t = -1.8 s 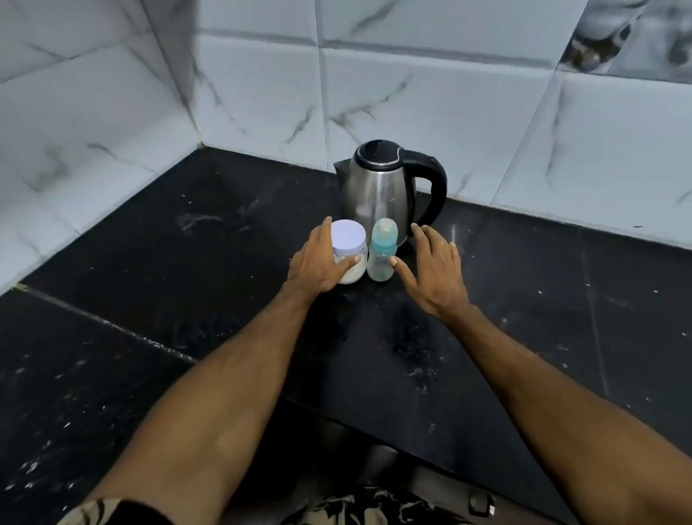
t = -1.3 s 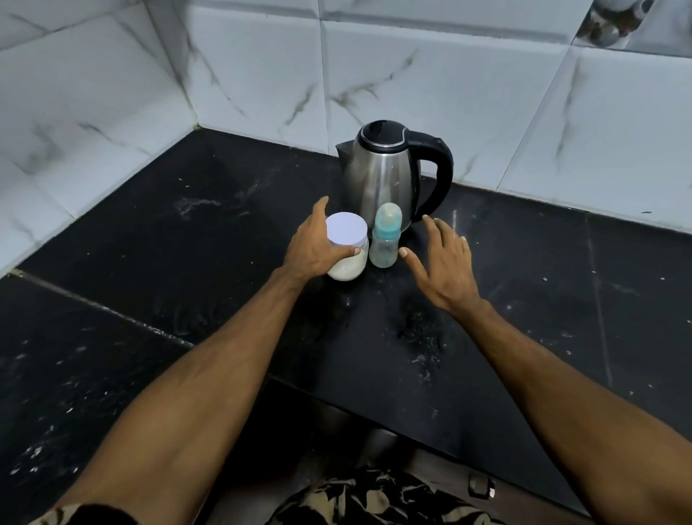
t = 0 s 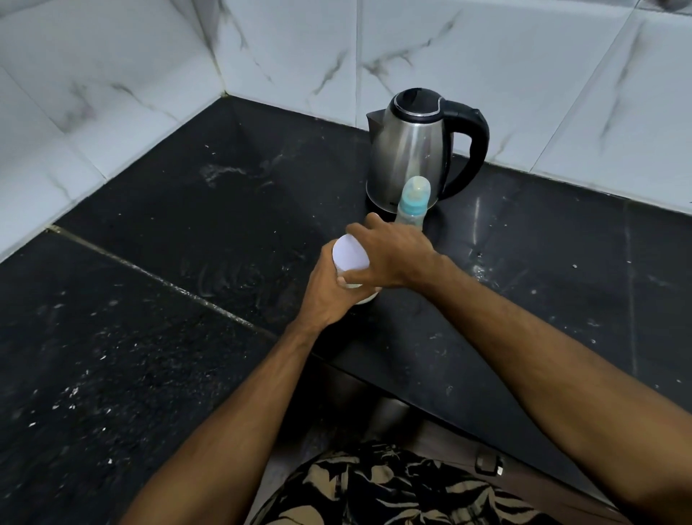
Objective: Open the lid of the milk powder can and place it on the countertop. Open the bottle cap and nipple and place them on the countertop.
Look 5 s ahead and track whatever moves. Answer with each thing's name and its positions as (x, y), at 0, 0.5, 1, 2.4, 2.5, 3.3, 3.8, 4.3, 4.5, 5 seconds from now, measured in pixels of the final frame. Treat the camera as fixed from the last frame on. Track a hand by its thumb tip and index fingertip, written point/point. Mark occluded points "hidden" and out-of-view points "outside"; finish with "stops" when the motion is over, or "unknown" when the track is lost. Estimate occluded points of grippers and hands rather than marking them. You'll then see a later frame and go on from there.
round lavender jar lid: (355, 253) (357, 257) (358, 258) (358, 255) (358, 255) (409, 323) (401, 324) stops
translucent dome bottle cap: (416, 189) (416, 189) (416, 189) (416, 189) (416, 189) (416, 189) (416, 189) (416, 189) (416, 189) (431, 190)
teal bottle ring with nipple: (413, 203) (413, 203) (413, 203) (413, 203) (413, 203) (413, 203) (413, 203) (413, 203) (413, 203) (427, 202)
left hand: (384, 288)/(345, 239) (381, 290)/(351, 240) (380, 291)/(351, 238) (381, 291)/(347, 238) (380, 292)/(349, 238) (377, 294)/(352, 243) (375, 293)/(352, 242) (380, 259)/(353, 224) (383, 234)/(360, 202) (404, 218)/(382, 181)
right hand: (339, 273)/(349, 226) (349, 282)/(339, 235) (352, 282)/(337, 238) (344, 278)/(345, 228) (348, 278)/(339, 228) (403, 345)/(421, 310) (400, 353)/(412, 310) (419, 248)/(437, 226) (410, 205)/(435, 177) (415, 209)/(432, 181)

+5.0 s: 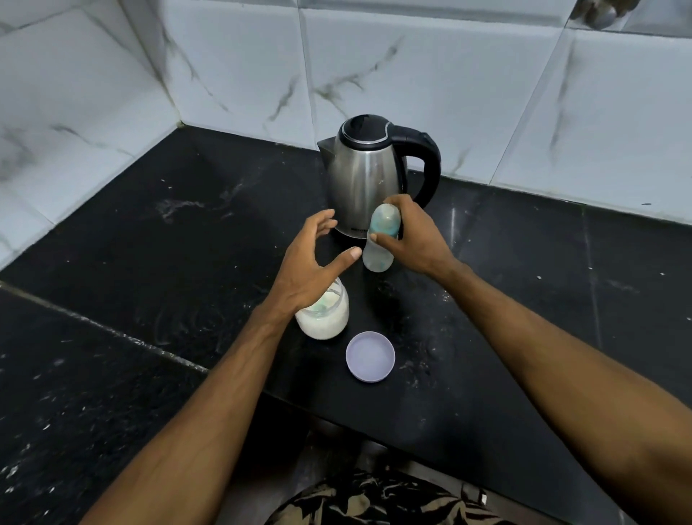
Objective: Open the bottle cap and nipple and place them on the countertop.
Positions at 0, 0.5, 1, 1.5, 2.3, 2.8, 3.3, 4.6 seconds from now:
clear baby bottle: (378, 253) (419, 282) (411, 289) stops
translucent dome bottle cap: (386, 217) (431, 245) (422, 257) (422, 256) (469, 225) (517, 264) (533, 278) (539, 278)
teal bottle ring with nipple: (384, 228) (428, 255) (418, 269) (418, 268) (415, 268) (415, 267) (414, 268) (420, 266)
left hand: (357, 251)/(334, 212) (427, 296)/(406, 245) (429, 294)/(413, 265) (428, 295)/(411, 263) (423, 297)/(409, 263) (426, 299)/(409, 262) (425, 299)/(408, 263) (424, 294)/(414, 264)
right hand: (372, 237)/(386, 207) (416, 265)/(429, 233) (407, 280)/(420, 242) (405, 277)/(418, 243) (452, 236)/(474, 208) (501, 264)/(529, 254) (514, 282)/(545, 262) (409, 282)/(421, 250)

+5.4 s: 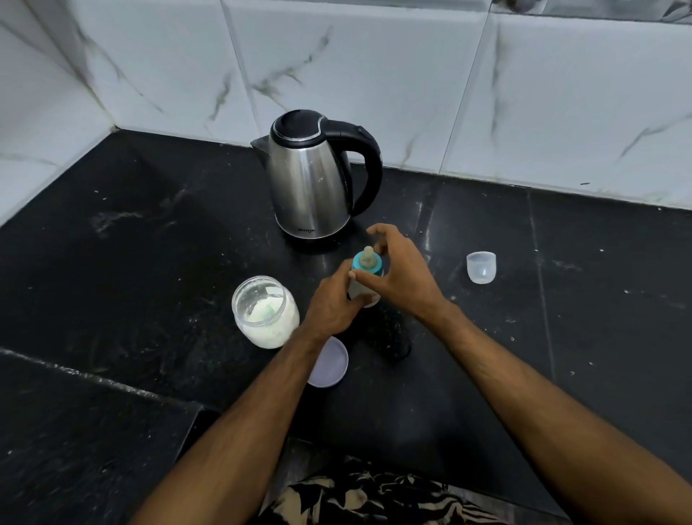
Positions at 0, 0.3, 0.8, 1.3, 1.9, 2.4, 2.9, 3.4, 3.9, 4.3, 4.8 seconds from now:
teal bottle ring with nipple: (368, 263) (368, 263) (369, 263) (368, 263) (367, 261) (430, 266) (467, 290) (470, 293) stops
left hand: (373, 294)/(365, 261) (372, 293)/(364, 261) (373, 294)/(365, 264) (375, 294)/(365, 263) (374, 294)/(366, 264) (371, 298)/(365, 265) (375, 298)/(366, 265) (376, 299)/(366, 265) (380, 300)/(368, 265) (353, 329)/(332, 289) (271, 338)/(248, 342)
right hand: (352, 274)/(368, 229) (353, 277)/(368, 230) (357, 278)/(361, 232) (354, 282)/(357, 234) (356, 275)/(357, 239) (423, 281)/(427, 254) (469, 307)/(472, 281) (469, 313)/(469, 283) (464, 317)/(470, 282) (406, 297)/(413, 280) (301, 300)/(301, 293)

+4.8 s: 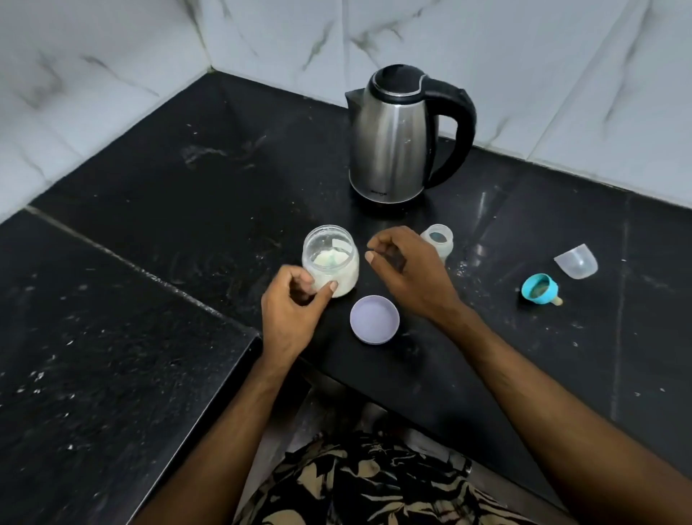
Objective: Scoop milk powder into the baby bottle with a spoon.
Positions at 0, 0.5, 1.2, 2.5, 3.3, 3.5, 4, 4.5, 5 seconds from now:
pale green measuring scoop: (330, 258) (330, 258) (323, 256) (323, 252) (325, 262) (326, 257) (332, 241) (377, 208) (452, 204)
left hand: (334, 284)/(312, 283) (348, 287)/(321, 235) (347, 293)/(317, 239) (345, 291)/(316, 238) (346, 292)/(317, 238) (347, 289)/(318, 236) (348, 287)/(322, 231) (362, 238)/(327, 186) (449, 247)/(411, 187)
right hand: (371, 254)/(372, 248) (344, 252)/(325, 255) (339, 245)/(324, 240) (348, 244)/(342, 247) (324, 258)/(325, 254) (341, 253)/(334, 256) (360, 233)/(357, 235) (411, 202)/(409, 206) (488, 201)/(486, 206)

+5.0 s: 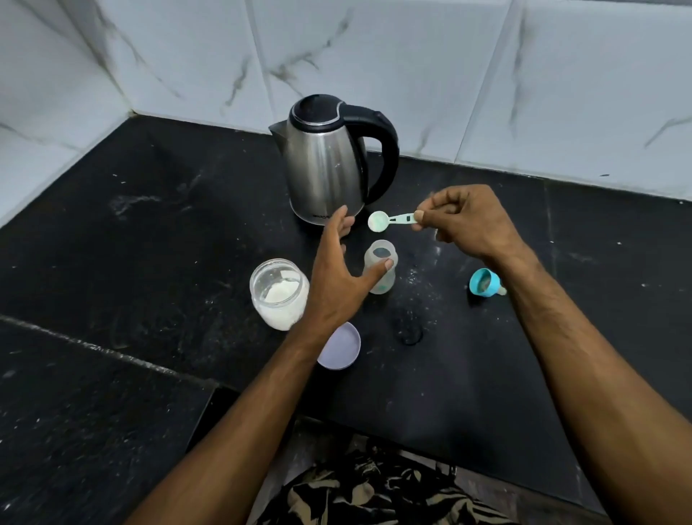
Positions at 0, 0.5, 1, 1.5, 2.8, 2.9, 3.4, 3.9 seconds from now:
clear baby bottle: (379, 267) (380, 267) (380, 266) (380, 267) (379, 267) (378, 266) (358, 286) (358, 286)
pale green measuring scoop: (387, 221) (392, 241) (389, 249) (384, 249) (388, 240) (388, 239) (297, 268) (277, 292)
left hand: (390, 263)/(346, 211) (394, 276)/(367, 245) (394, 276)/(372, 249) (394, 277)/(372, 249) (395, 276)/(372, 249) (394, 283)/(369, 251) (363, 319)/(339, 286) (355, 321)/(332, 300)
right hand: (418, 214)/(417, 219) (419, 234)/(421, 237) (409, 241)/(405, 240) (393, 238)/(382, 237) (401, 224)/(397, 220) (404, 221)/(400, 217) (317, 246)/(316, 241) (281, 282)/(278, 281)

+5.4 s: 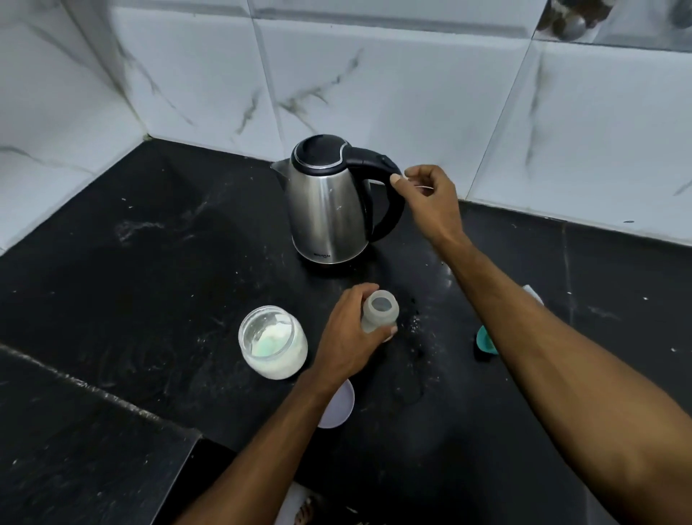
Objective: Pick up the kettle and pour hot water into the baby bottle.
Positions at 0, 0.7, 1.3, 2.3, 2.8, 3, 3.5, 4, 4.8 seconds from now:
clear baby bottle: (379, 315) (383, 299) (391, 304) (381, 325) (381, 331) (380, 331) (379, 332) stops
steel electric kettle with black handle: (329, 200) (330, 202) (376, 207) (470, 252) (481, 262) (482, 268) stops
left hand: (396, 327)/(379, 290) (395, 323)/(383, 291) (402, 327)/(392, 293) (394, 330)/(376, 286) (391, 328)/(380, 297) stops
right hand: (394, 175)/(404, 177) (357, 168)/(379, 194) (423, 160)/(439, 193) (521, 196)/(566, 209) (512, 208)/(546, 208) (502, 217)/(528, 211) (483, 228)/(516, 216) (477, 234)/(517, 215) (471, 239)/(512, 218)

